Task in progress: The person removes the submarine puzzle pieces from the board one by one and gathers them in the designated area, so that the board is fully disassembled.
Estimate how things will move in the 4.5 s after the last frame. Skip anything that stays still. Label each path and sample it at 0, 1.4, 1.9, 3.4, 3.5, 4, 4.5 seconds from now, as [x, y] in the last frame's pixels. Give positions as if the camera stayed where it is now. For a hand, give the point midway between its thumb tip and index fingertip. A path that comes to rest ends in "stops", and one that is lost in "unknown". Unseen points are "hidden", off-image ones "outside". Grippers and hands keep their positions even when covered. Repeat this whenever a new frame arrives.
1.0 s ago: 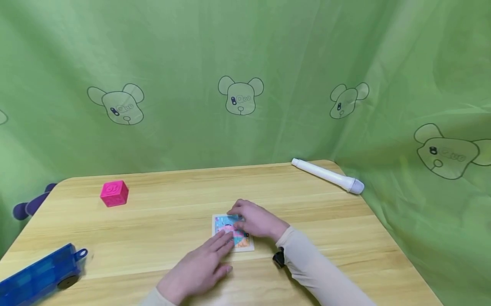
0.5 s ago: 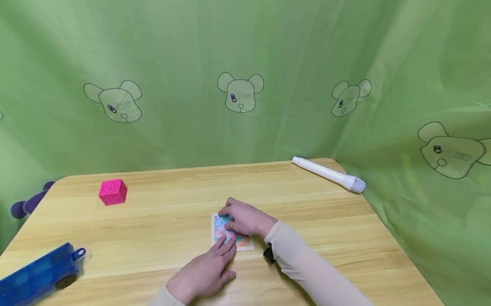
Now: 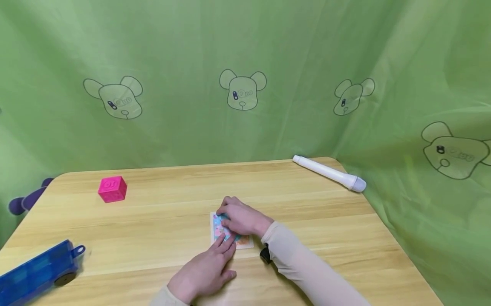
light blue corner puzzle piece: [218, 219] [217, 218] [218, 218] [258, 191] stops
right hand: [232, 216] [231, 212] [231, 211] [271, 187] [272, 186] [272, 185] [256, 193]

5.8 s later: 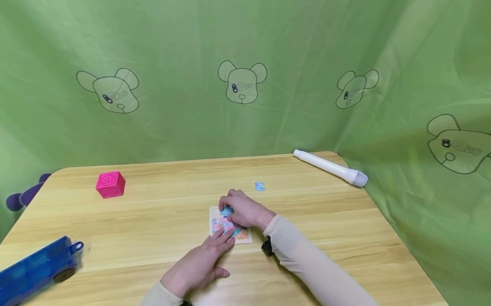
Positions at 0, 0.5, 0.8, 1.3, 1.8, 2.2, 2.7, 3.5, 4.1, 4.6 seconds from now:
blue edge puzzle piece: [227, 212] [227, 211] [226, 211] [229, 210] [254, 196] [275, 186] [278, 185] [279, 186] stops
right hand: [237, 212] [238, 212] [237, 207] [243, 206] [267, 192] [288, 182] [292, 181] [289, 181] [254, 209] [248, 215]

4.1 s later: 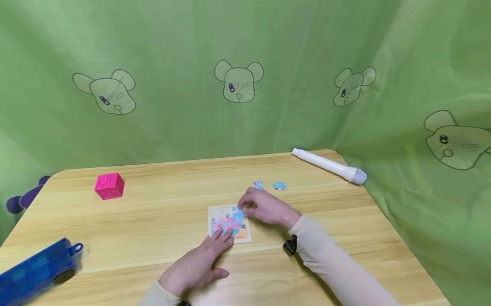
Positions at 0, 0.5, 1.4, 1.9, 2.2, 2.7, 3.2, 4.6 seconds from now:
blue and lilac corner puzzle piece: [239, 212] [238, 213] [238, 210] [252, 203] [272, 192] [290, 189] [301, 185] [301, 186]
right hand: [253, 208] [247, 214] [247, 205] [263, 195] [283, 186] [300, 182] [311, 180] [269, 197]

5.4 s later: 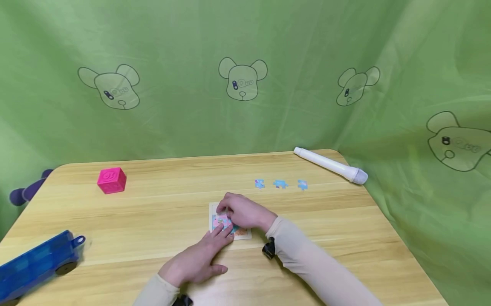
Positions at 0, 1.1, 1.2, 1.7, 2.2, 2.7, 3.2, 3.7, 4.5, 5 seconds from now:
pink edge puzzle piece: [218, 219] [218, 220] [218, 220] [220, 219] [238, 203] [261, 199] stops
right hand: [236, 211] [235, 215] [235, 215] [232, 213] [251, 199] [273, 195] [276, 196] [270, 193] [243, 213] [241, 215]

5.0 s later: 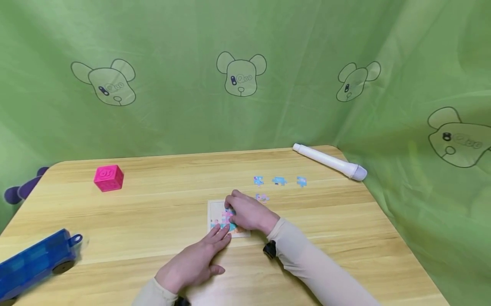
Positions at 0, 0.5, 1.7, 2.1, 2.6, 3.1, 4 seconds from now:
pink puzzle piece with tabs: [228, 216] [229, 213] [269, 197] [284, 198] stops
right hand: [240, 213] [239, 208] [281, 191] [296, 192] [295, 191] [293, 190] [254, 213]

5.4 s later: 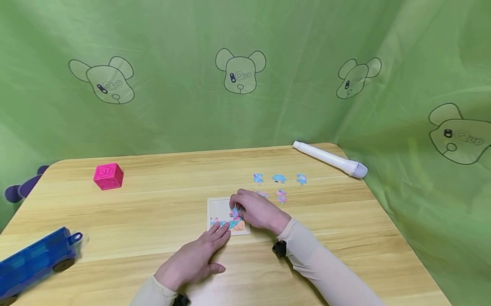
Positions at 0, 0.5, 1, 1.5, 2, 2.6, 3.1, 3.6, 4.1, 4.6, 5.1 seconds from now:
pink and blue edge puzzle piece: [236, 213] [244, 209] [275, 198] [300, 195] stops
right hand: [248, 209] [255, 203] [286, 192] [312, 189] [313, 189] [296, 188] [257, 206] [241, 217] [241, 218] [239, 217] [228, 221]

